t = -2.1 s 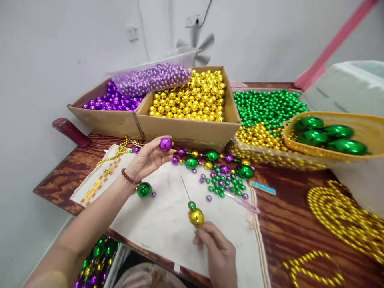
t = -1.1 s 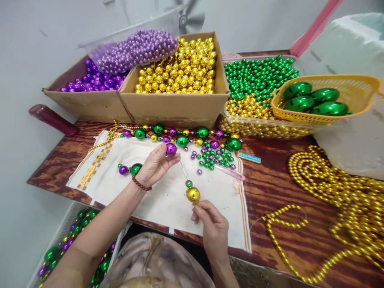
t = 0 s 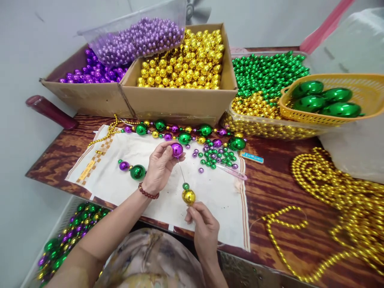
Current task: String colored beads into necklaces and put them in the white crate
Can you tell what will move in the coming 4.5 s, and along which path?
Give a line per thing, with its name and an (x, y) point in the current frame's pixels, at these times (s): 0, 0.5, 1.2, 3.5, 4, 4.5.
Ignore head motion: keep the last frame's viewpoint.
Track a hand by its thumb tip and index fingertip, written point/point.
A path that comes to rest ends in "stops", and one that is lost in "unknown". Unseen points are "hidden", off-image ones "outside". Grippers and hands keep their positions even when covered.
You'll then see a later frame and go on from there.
medium purple bead: (176, 150) (179, 153) (187, 163) (157, 170) stops
medium gold bead: (189, 197) (189, 194) (186, 187) hidden (144, 164) (144, 164)
small green bead: (186, 186) (186, 184) (186, 175) hidden (151, 168) (151, 168)
long threaded needle: (183, 177) (184, 176) hidden hidden (216, 187) hidden
left hand: (173, 146)/(175, 143) (176, 149)/(177, 147) (182, 156)/(188, 155) (159, 174)/(159, 169) (179, 112)/(179, 113) (266, 96)/(263, 101)
right hand: (191, 206)/(189, 211) (191, 204)/(189, 207) (186, 195)/(184, 201) unknown

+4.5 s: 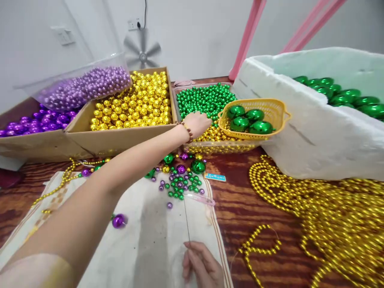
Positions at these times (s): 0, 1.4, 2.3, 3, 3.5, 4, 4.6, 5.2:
long threaded needle: hidden (159, 234) (179, 218) (184, 224) (188, 228) (201, 215) (192, 216) (156, 244)
small gold bead: hidden (141, 201) (178, 238) (184, 247) (189, 253) (195, 226) (187, 230) (159, 277)
large green bead: hidden hidden hidden hidden (212, 144) (169, 250) (160, 244) (137, 213)
left hand: (202, 124)/(204, 127) (141, 197)/(147, 195) (179, 228)/(183, 230) (257, 116)/(236, 112) (213, 131)/(211, 135) (161, 238)/(168, 229) (165, 264)/(162, 230) (135, 216)/(137, 197)

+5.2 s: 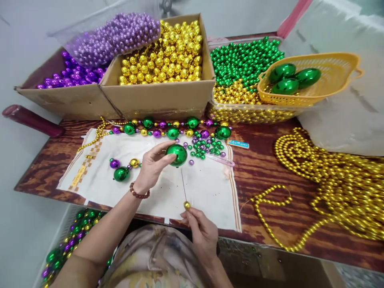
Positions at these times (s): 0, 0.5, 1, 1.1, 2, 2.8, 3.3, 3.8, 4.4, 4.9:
long threaded needle: (184, 186) (181, 183) (182, 181) (183, 181) (179, 183) (177, 181) (175, 175) hidden hidden (176, 175)
small gold bead: (187, 206) (184, 202) (183, 198) (184, 194) (180, 196) (179, 192) (178, 185) stops
large green bead: (176, 155) (173, 151) (178, 158) (181, 163) (177, 164) (173, 162) (172, 155) stops
left hand: (176, 156)/(176, 144) (171, 148)/(172, 139) (177, 159)/(178, 146) (180, 164)/(180, 149) (173, 170)/(174, 149) (172, 171)/(171, 146) (171, 160)/(170, 142) (179, 167)/(168, 144) (178, 172)/(173, 142) (169, 160)/(173, 139)
right hand: (189, 213)/(185, 213) (187, 210)/(182, 211) (185, 205)/(180, 205) (185, 202)/(180, 203) (182, 202)/(176, 202) (180, 197)/(175, 199) (179, 188)/(175, 191) (182, 189)/(178, 190) (181, 189)/(176, 194) (183, 186)/(178, 191)

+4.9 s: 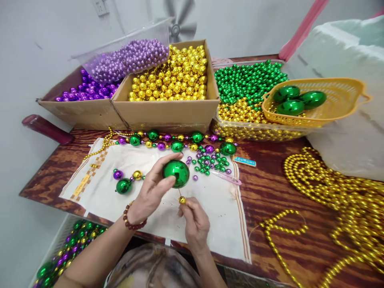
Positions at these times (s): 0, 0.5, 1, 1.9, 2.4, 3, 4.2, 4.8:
long threaded needle: (179, 191) (183, 192) (183, 185) hidden hidden (218, 182) (175, 196) (175, 195)
small gold bead: (182, 200) (186, 200) (190, 204) hidden hidden (213, 193) (181, 221) (180, 217)
large green bead: (176, 174) (175, 175) (161, 150) (178, 164) stops
large green bead: hidden hidden hidden hidden (312, 106) (199, 207) (163, 163) (162, 163)
left hand: (173, 178)/(178, 156) (174, 183)/(173, 159) (162, 150)/(161, 140) (308, 104)/(316, 94) (330, 89)/(322, 93) (199, 219)/(201, 192) (157, 163)/(161, 151) (155, 162)/(161, 151)
right hand: (186, 204)/(181, 210) (187, 204)/(183, 210) (193, 209)/(189, 212) unknown

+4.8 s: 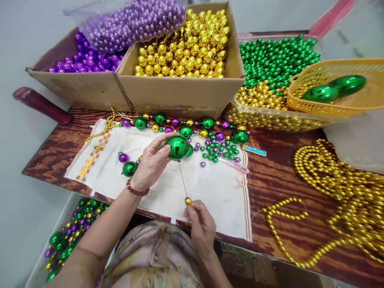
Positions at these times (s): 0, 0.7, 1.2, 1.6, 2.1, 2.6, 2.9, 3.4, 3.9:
long threaded needle: (183, 180) (196, 163) (214, 180) (225, 179) (224, 178) (219, 173) (203, 172) (195, 172) (195, 168)
small gold bead: (188, 201) hidden hidden hidden hidden (240, 212) (228, 211) (217, 208) (214, 204)
large green bead: (177, 147) (198, 177) (225, 197) (243, 201) (245, 201) (239, 196) (221, 192) (207, 189) (207, 185)
small lilac bead: hidden hidden hidden hidden hidden hidden (213, 156) (194, 152) (201, 159)
left hand: (171, 146)/(175, 134) (192, 187)/(195, 163) (202, 163)/(206, 161) (213, 146)/(213, 147) (210, 152)/(208, 154) (214, 165)/(215, 166) (206, 152)/(205, 151) (189, 145)/(192, 152) (199, 154)/(198, 154)
right hand: (191, 206)/(187, 212) (191, 193)/(187, 199) (212, 205)/(208, 211) (221, 209)/(215, 213) (222, 210)/(216, 214) (221, 209)/(215, 214) (214, 210)/(210, 217) (210, 210)/(206, 216) (207, 206)/(203, 211)

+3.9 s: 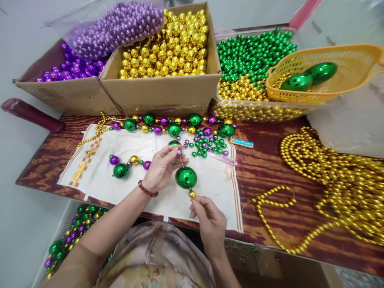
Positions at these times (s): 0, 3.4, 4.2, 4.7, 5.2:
long threaded needle: (182, 164) hidden (202, 174) (191, 179) (190, 178)
small gold bead: (192, 194) (164, 166) hidden hidden hidden
large green bead: (186, 178) (169, 180) stops
small lilac bead: (179, 153) (180, 178) stops
medium gold bead: hidden (193, 80) (194, 152) (184, 147) (187, 150)
left hand: (181, 150)/(182, 150) (195, 80)/(200, 69) (197, 159)/(197, 144) (184, 148)/(185, 138) (186, 149)/(187, 142)

